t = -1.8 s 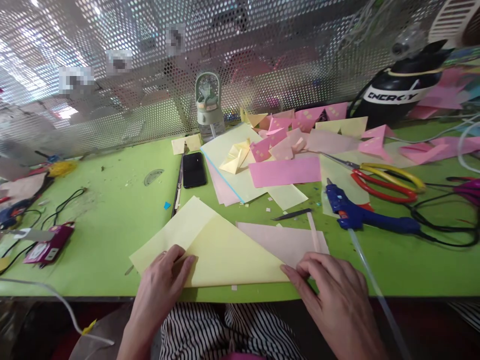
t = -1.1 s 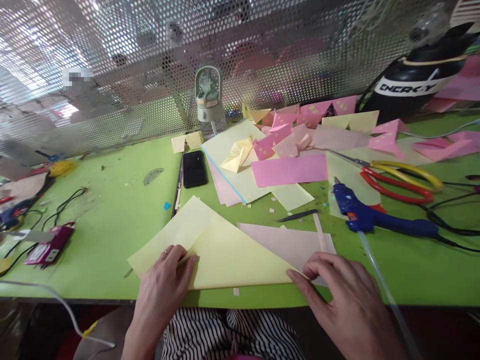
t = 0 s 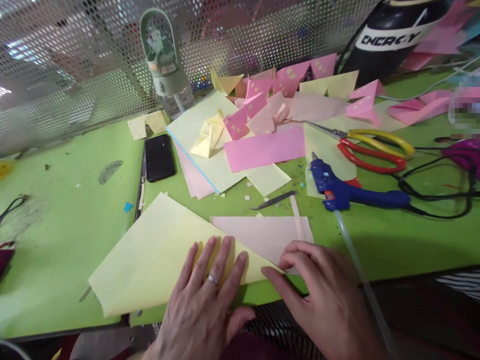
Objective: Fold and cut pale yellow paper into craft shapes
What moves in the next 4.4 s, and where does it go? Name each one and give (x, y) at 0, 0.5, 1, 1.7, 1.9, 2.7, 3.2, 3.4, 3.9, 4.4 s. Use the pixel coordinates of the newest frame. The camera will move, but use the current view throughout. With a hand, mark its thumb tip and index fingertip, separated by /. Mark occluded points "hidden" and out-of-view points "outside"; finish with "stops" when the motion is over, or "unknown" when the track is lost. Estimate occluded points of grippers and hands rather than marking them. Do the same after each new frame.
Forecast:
pale pink paper rectangle: (264, 236) (264, 236) (264, 236) (264, 236) (264, 236) (264, 236) (268, 263) (259, 238) (314, 304) (314, 304)
left hand: (256, 311)/(249, 255) (255, 319)/(246, 252) (255, 327)/(247, 251) (255, 349)/(264, 269) (255, 351)/(263, 271) (232, 303)/(250, 278) unknown
right hand: (270, 263)/(282, 268) (283, 275)/(266, 269) (283, 276)/(266, 267) (270, 303)/(268, 270) (271, 305)/(269, 272) (292, 303)/(297, 311) (221, 276)/(215, 228) (227, 237)/(223, 198) unknown

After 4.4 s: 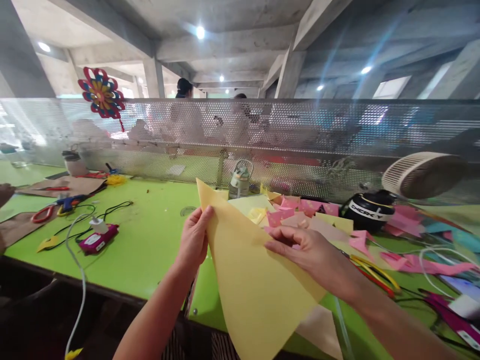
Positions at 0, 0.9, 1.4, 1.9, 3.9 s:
pale yellow paper sheet: (251, 280) (254, 265) (250, 264) (255, 273) (279, 257)
left hand: (214, 206)/(216, 210) (209, 202)/(214, 203) (213, 208)/(212, 213) (232, 226)/(233, 231) (249, 281)/(247, 291)
right hand: (263, 240)/(265, 249) (275, 252)/(281, 265) unknown

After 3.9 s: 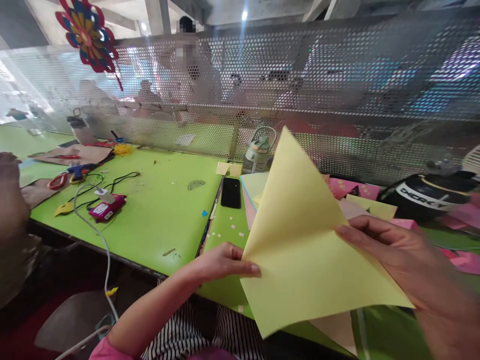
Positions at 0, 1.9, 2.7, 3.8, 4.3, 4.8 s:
pale yellow paper sheet: (304, 250) (262, 215) (253, 206) (238, 231) stops
right hand: (328, 225)/(333, 230) (321, 238)/(303, 228) (277, 217)/(275, 223) (250, 253)/(253, 271) (259, 254)/(252, 251) (266, 260)/(249, 255)

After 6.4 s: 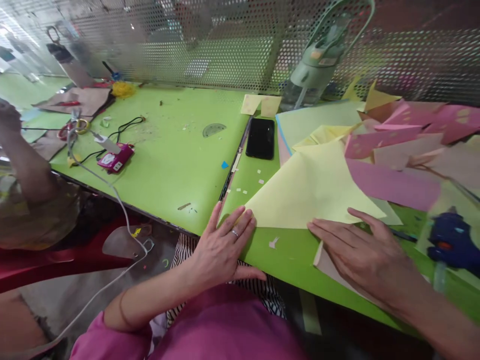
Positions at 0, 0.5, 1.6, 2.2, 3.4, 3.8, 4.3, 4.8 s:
pale yellow paper sheet: (311, 190) (313, 193) (316, 191) (311, 195) (314, 195) (310, 194) (313, 183) (303, 197)
left hand: (264, 283)/(255, 220) (235, 267)/(227, 214) (299, 199)/(284, 168) (322, 188)/(300, 154) (255, 246)/(249, 204) (254, 265)/(246, 214) (281, 282)/(268, 209) (278, 279)/(270, 210)
right hand: (328, 238)/(299, 227) (331, 238)/(304, 222) (336, 239)/(308, 229) (335, 240)/(310, 229) (333, 239)/(305, 230) (338, 232)/(313, 231) (268, 222)/(254, 200) (293, 177)/(285, 161)

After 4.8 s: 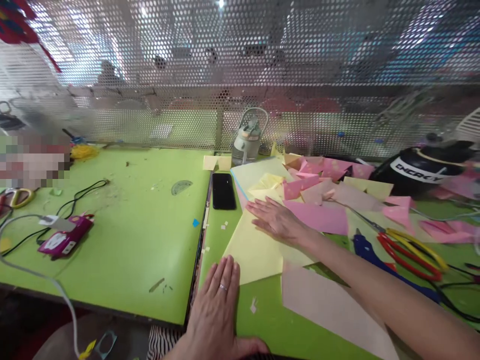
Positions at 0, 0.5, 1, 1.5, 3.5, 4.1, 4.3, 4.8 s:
pale yellow paper sheet: (263, 243) (264, 242) (258, 244) (259, 252) (246, 246) (276, 223) (270, 204) (279, 194)
pale pink paper rectangle: (334, 308) (334, 308) (334, 308) (334, 308) (316, 230) stops
left hand: (263, 349)/(239, 265) (263, 351)/(240, 266) (252, 358)/(233, 276) (227, 321)/(223, 279) (237, 226)/(231, 214) (272, 206)/(260, 197) (257, 191)/(250, 187) (231, 176)/(228, 181)
right hand: (252, 224)/(243, 209) (246, 229)/(237, 221) (249, 215)/(241, 207) (272, 218)/(263, 213) (371, 266)/(344, 239) (311, 261)/(298, 232) (308, 221)/(299, 208) (339, 191)/(333, 186)

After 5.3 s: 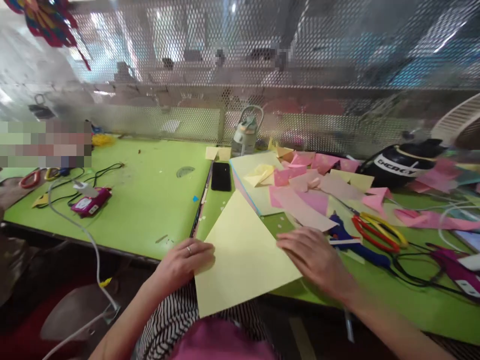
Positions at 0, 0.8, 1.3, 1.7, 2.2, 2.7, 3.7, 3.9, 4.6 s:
pale yellow paper sheet: (241, 255) (236, 238) (237, 223) (248, 223) (256, 220) (249, 227) (245, 227) (246, 227) (245, 231)
left hand: (204, 257)/(217, 256) (197, 243)/(203, 245) (203, 236)/(196, 243) (209, 229)/(203, 235) (209, 229)/(204, 236) (214, 228)/(208, 230) (207, 228)/(207, 223) (207, 228)/(207, 224) (208, 229)/(208, 229)
right hand: (287, 247)/(277, 244) (265, 249)/(257, 247) (258, 236)/(268, 247) (266, 238)/(281, 253) (273, 224)/(271, 230) (267, 238)/(274, 248) (261, 235)/(276, 245) (262, 234)/(276, 245) (268, 240)/(280, 252)

